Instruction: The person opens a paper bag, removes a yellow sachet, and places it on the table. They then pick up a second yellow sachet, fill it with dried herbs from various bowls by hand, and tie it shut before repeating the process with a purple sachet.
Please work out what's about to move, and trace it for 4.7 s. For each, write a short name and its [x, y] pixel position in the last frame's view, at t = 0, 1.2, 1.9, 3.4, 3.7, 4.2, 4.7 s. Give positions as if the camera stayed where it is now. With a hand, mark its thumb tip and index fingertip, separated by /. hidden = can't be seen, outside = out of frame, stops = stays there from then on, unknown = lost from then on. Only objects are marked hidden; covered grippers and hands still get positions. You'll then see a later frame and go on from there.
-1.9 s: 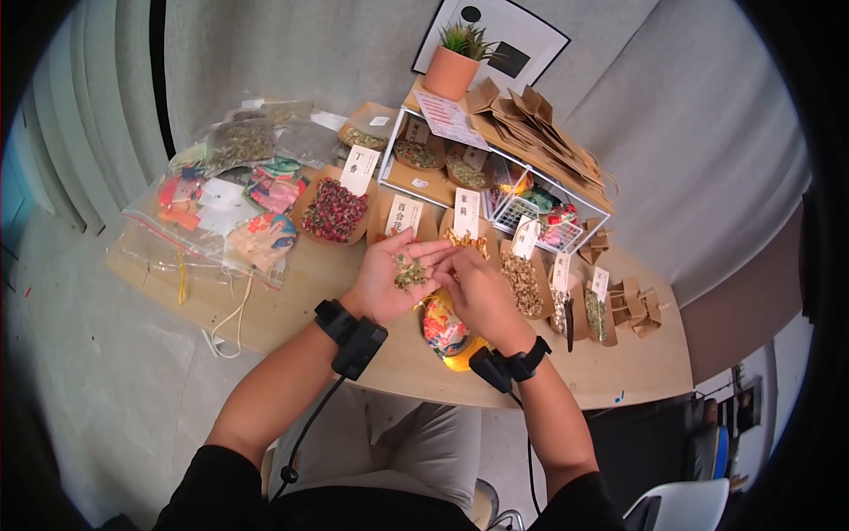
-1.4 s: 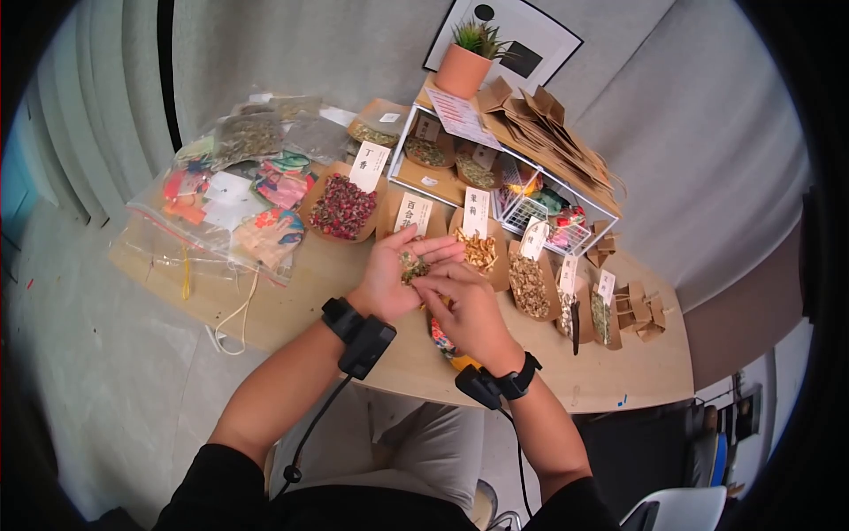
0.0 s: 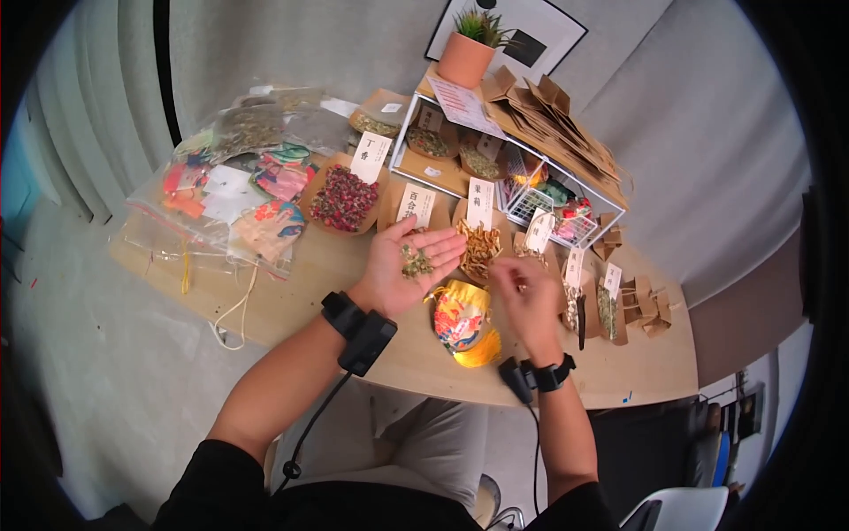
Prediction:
right hand: [498, 272]/[498, 264] [437, 267]/[433, 264] [447, 262]/[445, 251] [416, 275]/[410, 260] [417, 268]/[414, 259] [445, 260]/[442, 249] [437, 269]/[435, 263]

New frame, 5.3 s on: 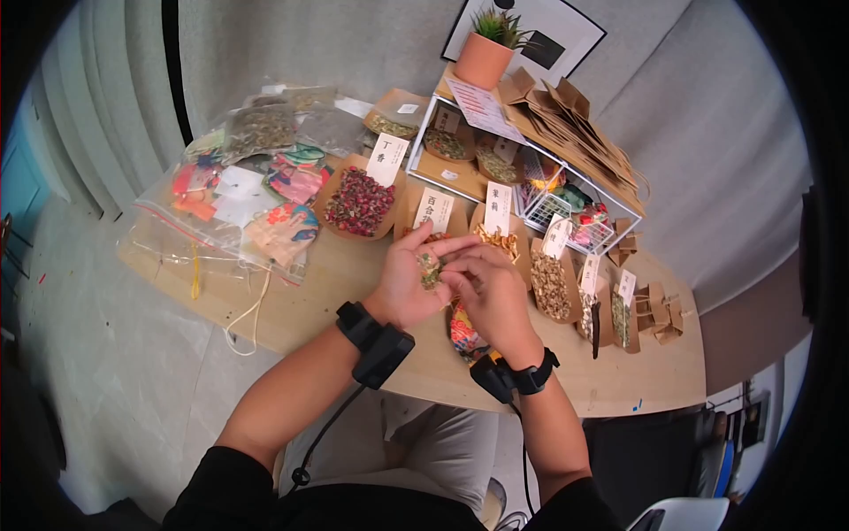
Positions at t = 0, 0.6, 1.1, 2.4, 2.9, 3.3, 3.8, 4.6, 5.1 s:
right hand: [453, 276]/[451, 267] [500, 248]/[487, 243] [457, 283]/[456, 274] [569, 272]/[569, 275] [451, 280]/[449, 270] [441, 272]/[442, 265] [525, 270]/[524, 263] [523, 296]/[523, 285] [515, 295]/[516, 283]

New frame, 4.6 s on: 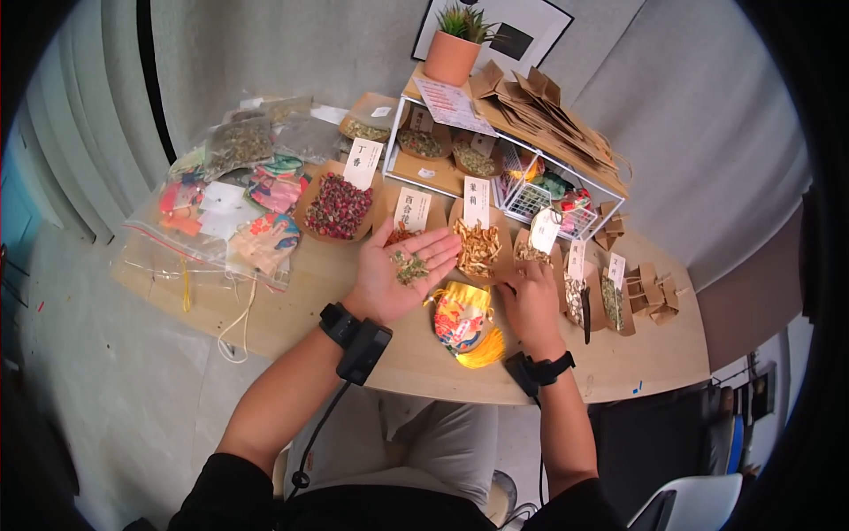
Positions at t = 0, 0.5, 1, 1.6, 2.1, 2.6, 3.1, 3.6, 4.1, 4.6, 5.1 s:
left hand: [392, 217]/[446, 232] [398, 217]/[452, 234] [397, 218]/[453, 235] stops
right hand: [506, 286]/[504, 275] [493, 285]/[493, 272] [421, 288]/[421, 277] [426, 285]/[426, 274] [433, 274]/[434, 266] [445, 271]/[442, 267] [456, 270]/[456, 253] [549, 272]/[553, 263] [442, 284]/[444, 276] [436, 270]/[433, 261] [436, 265]/[437, 260]

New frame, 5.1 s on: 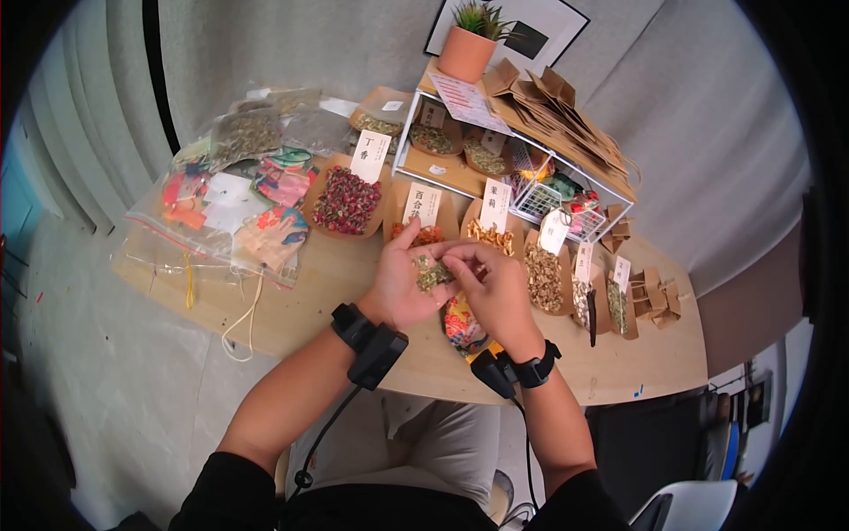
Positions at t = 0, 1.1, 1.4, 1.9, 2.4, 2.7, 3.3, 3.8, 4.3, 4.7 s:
right hand: [450, 266]/[451, 260] [442, 283]/[440, 275] [450, 279]/[444, 262] [448, 277]/[449, 269] [554, 267]/[559, 254] [470, 290]/[466, 277] [435, 281]/[438, 275] [558, 254]/[556, 256] [488, 275]/[488, 270] [451, 286]/[454, 280]

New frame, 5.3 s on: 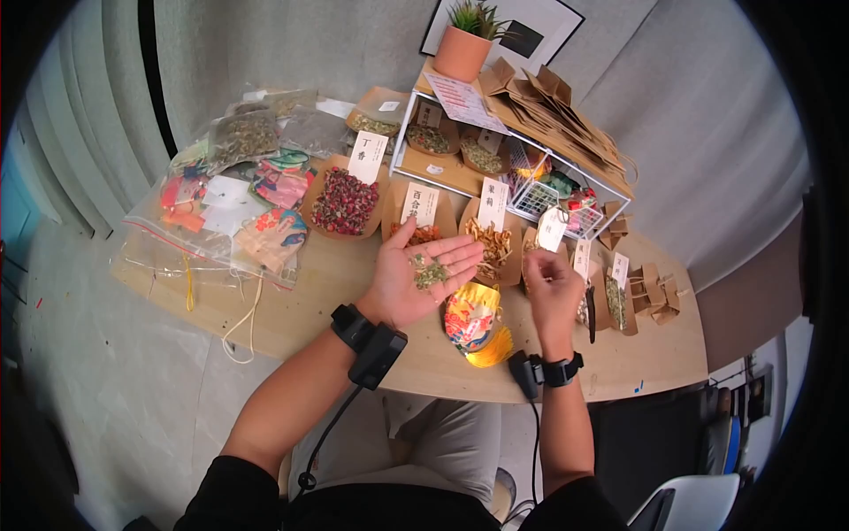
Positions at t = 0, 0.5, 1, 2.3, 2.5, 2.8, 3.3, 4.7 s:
handful of green dried herbs: [428, 272] [437, 261] [639, 255] hidden hidden hidden hidden hidden
small pale wooden spoon: hidden [622, 308] [622, 308] hidden hidden [624, 326] stops
left hand: [415, 218]/[470, 238] [447, 217]/[482, 225] [654, 236]/[653, 250] [637, 305]/[635, 303] [640, 300]/[638, 297] [631, 316]/[633, 312] [634, 235]/[623, 210] [460, 347]/[452, 324]
right hand: [530, 261]/[531, 254] [550, 337]/[541, 333] [560, 346]/[558, 339] [557, 347]/[552, 345] [558, 346]/[554, 346] [559, 347]/[555, 346] [587, 341]/[586, 329] [477, 337]/[506, 314]

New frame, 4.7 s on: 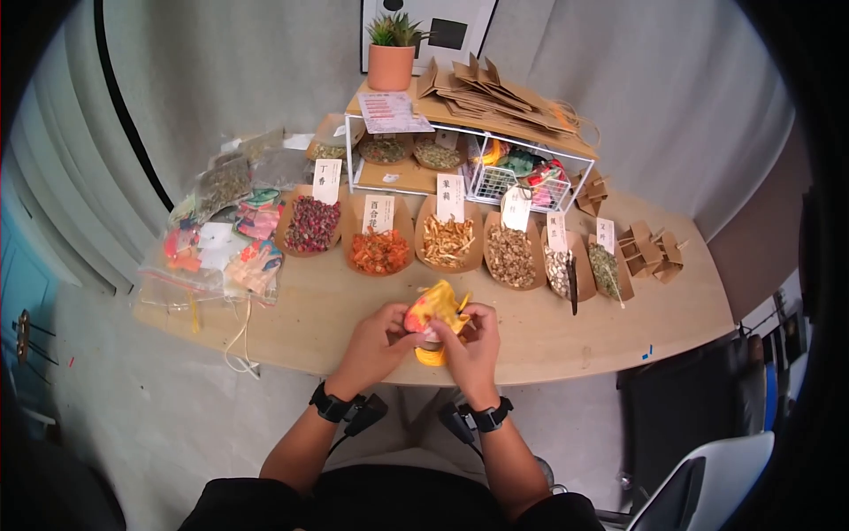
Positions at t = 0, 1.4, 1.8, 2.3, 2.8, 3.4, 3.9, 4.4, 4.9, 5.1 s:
yellow floral sachet with tassel: [435, 312] [444, 315] [441, 319] [411, 304] [414, 308] [429, 299] [435, 319] [447, 313] [490, 297] [471, 298]
left hand: [419, 335]/[410, 315] [421, 361]/[437, 337] [423, 283]/[438, 283] [382, 281]/[407, 273] [381, 280]/[403, 270] [387, 281]/[409, 271] [379, 280]/[396, 269] [376, 280]/[392, 270] [372, 279]/[389, 268] [372, 275]/[388, 262]
right hand: [432, 324]/[461, 299] [446, 330]/[455, 309] [428, 338]/[432, 325] [408, 313]/[413, 302] [410, 304]/[415, 302] [430, 289]/[430, 289] [446, 335]/[455, 318] [440, 324]/[449, 315] [494, 312]/[495, 298] [477, 312]/[478, 303]

